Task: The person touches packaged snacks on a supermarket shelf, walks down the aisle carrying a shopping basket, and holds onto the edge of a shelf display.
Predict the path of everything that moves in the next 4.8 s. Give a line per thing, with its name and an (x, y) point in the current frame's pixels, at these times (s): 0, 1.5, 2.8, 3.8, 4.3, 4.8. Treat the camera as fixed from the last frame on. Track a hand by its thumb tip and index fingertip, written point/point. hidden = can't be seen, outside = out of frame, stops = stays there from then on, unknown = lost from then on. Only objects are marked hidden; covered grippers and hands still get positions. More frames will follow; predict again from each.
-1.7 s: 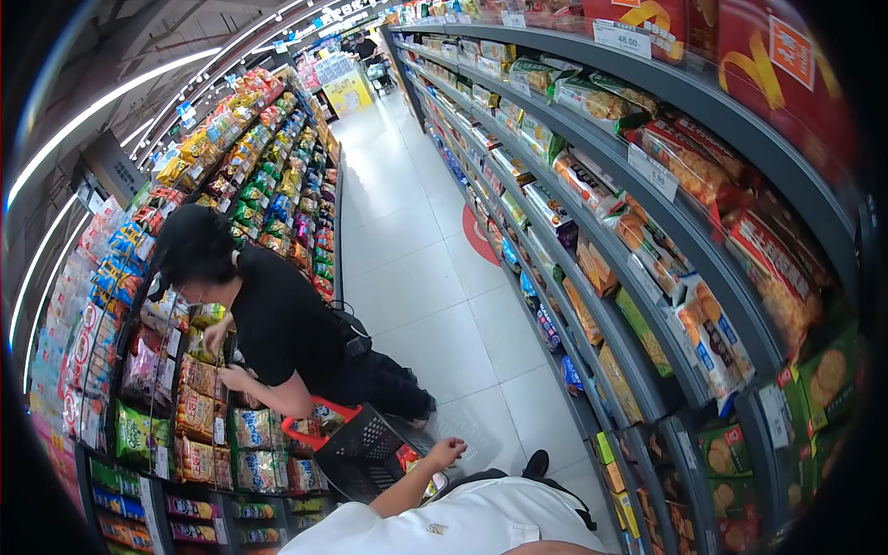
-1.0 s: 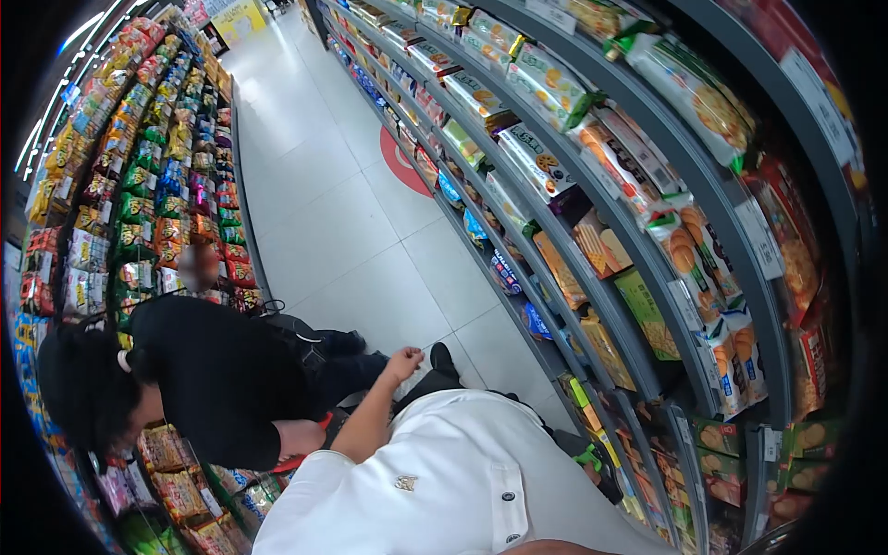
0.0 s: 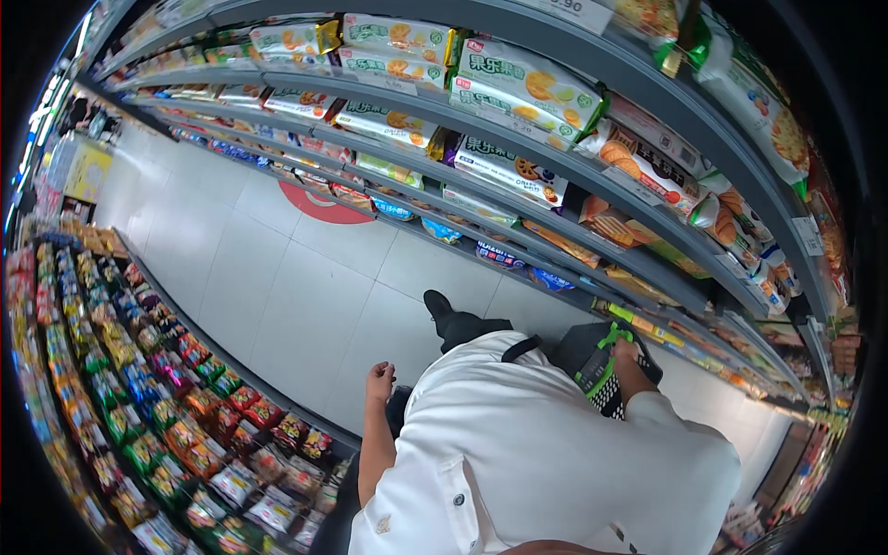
dark grey shopping basket with green handles: (605, 366) (413, 318) (267, 256) (189, 248) (181, 233) (155, 210)
left hand: (392, 364)/(389, 363) (241, 360)/(246, 360) (168, 302)/(173, 303) (143, 309)/(147, 311) (122, 271)/(125, 272) (120, 259)/(124, 261)
right hand: (619, 333)/(615, 344) (410, 305)/(423, 310) (268, 243)/(272, 250) (189, 230)/(193, 232) (184, 204)/(187, 209) (154, 203)/(159, 205)

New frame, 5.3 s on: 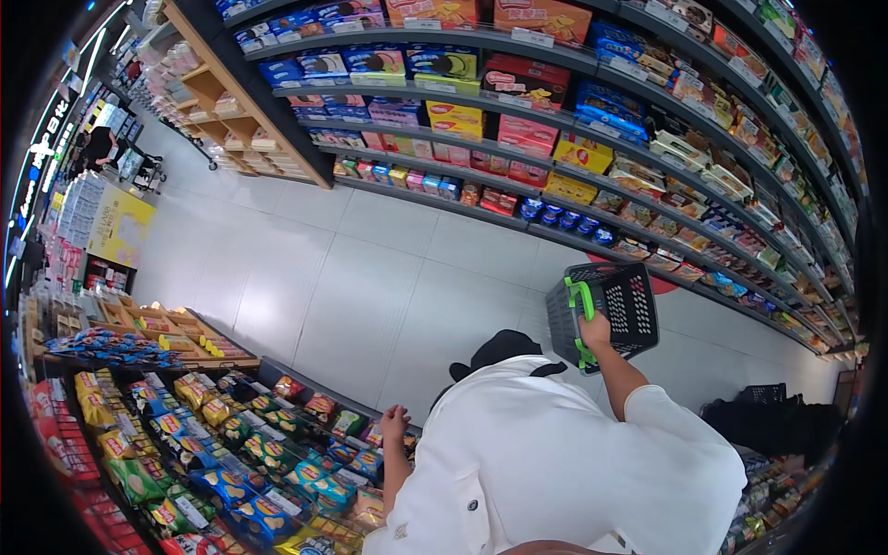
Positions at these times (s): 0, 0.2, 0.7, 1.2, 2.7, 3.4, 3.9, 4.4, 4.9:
dark grey shopping basket with green handles: (602, 314) (596, 310) (593, 299) (573, 293) (455, 241) (435, 228) (370, 204) (337, 190) (340, 191)
left hand: (400, 405)/(399, 405) (400, 397)/(400, 398) (382, 356)/(382, 359) (368, 272)/(366, 275) (278, 231)/(280, 234) (272, 172)/(275, 177) (243, 195)/(246, 202) (244, 185)/(246, 190) (246, 186)/(249, 191)
right hand: (582, 316)/(589, 317) (581, 315)/(589, 316) (592, 277)/(597, 282) (588, 243)/(589, 252) (461, 218)/(466, 230) (451, 204)/(448, 218) (369, 200)/(372, 213) (329, 193)/(334, 201) (332, 192)/(337, 200)

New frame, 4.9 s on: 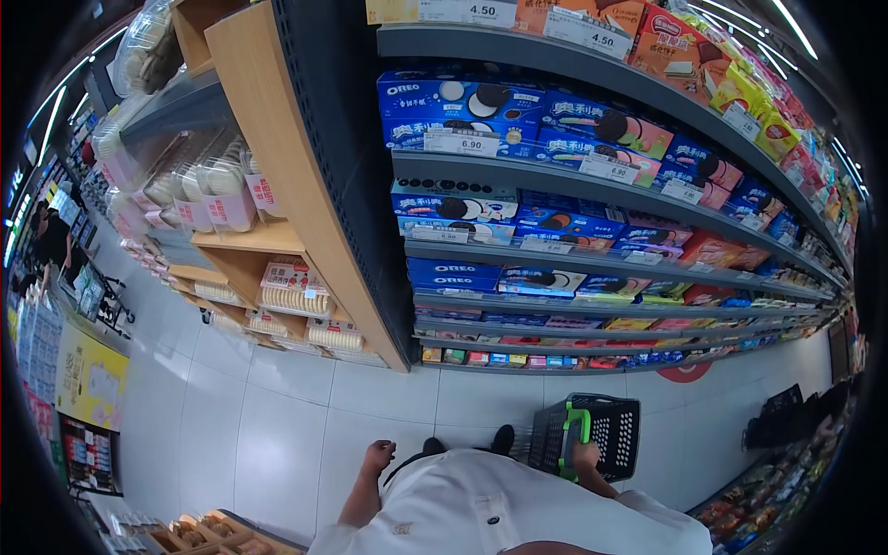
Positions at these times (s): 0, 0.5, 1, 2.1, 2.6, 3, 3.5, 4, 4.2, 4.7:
dark grey shopping basket with green handles: (586, 437) (589, 440) (586, 439) (590, 438) (592, 438) (595, 440) (599, 444) (621, 452) (629, 455) (631, 460)
left hand: (395, 443)/(392, 444) (386, 436)/(383, 437) (380, 429)/(376, 428) (291, 10)/outside (285, 13)/outside (290, 12)/outside (296, 10)/outside outside outside outside
right hand: (577, 442)/(583, 446) (578, 441)/(583, 446) (577, 438)/(582, 443) (581, 436)/(586, 439) (584, 436)/(587, 439) (572, 427)/(576, 431) (588, 434)/(592, 436) (601, 430)/(610, 432) stops

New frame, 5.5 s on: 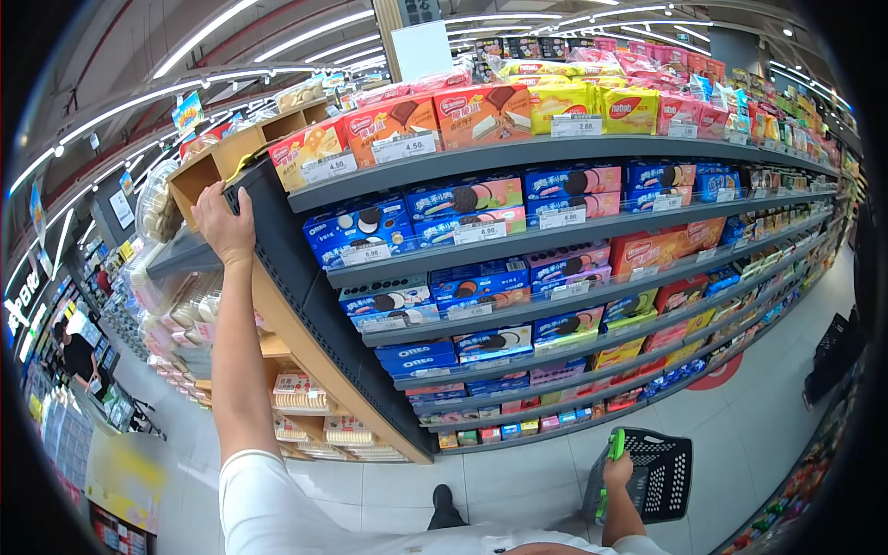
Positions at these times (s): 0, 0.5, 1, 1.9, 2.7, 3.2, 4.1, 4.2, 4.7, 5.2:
dark grey shopping basket with green handles: (640, 476) (639, 476) (638, 472) (608, 474) (614, 471) (626, 469) (609, 474) (605, 476) (599, 477) (606, 475)
right hand: (611, 459)/(620, 457) (614, 457)/(622, 453) (613, 458)/(622, 453) (599, 464)/(607, 457) (611, 465)/(620, 464) (607, 466)/(614, 468) (586, 484)/(593, 483) (587, 485)/(594, 485) (597, 482)/(606, 484) (605, 479)/(613, 481)

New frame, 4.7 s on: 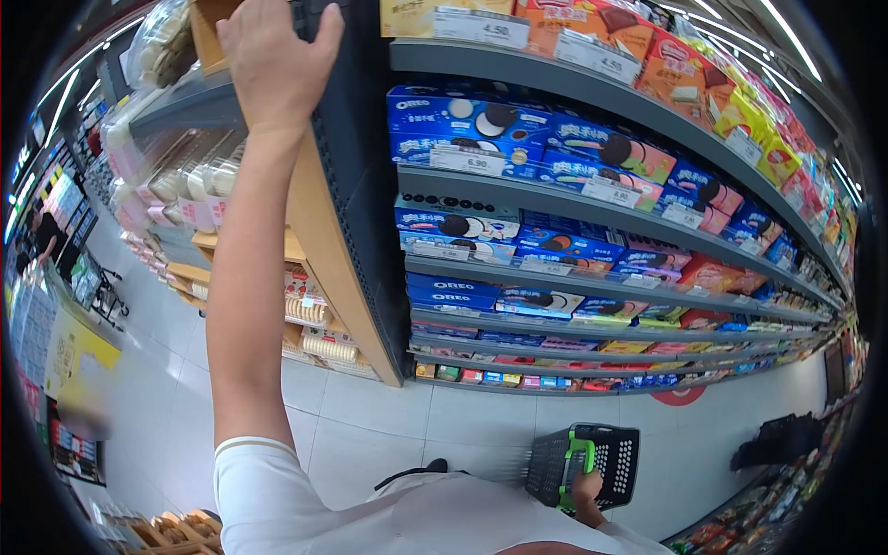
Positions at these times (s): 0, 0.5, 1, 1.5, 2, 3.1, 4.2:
dark grey shopping basket with green handles: (584, 466) (591, 466) (597, 465) (597, 466) (597, 466) (610, 456) (610, 456)
left hand: (324, 9)/outside (346, 2)/outside (346, 2)/outside (352, 4)/outside (350, 3)/outside (279, 21)/outside (275, 36)/(295, 7)
right hand: (581, 470)/(587, 474) (589, 469)/(594, 474) (596, 467)/(600, 472) (598, 466)/(603, 470) (598, 465)/(603, 468) (570, 547)/(549, 538) (600, 405)/(623, 386)

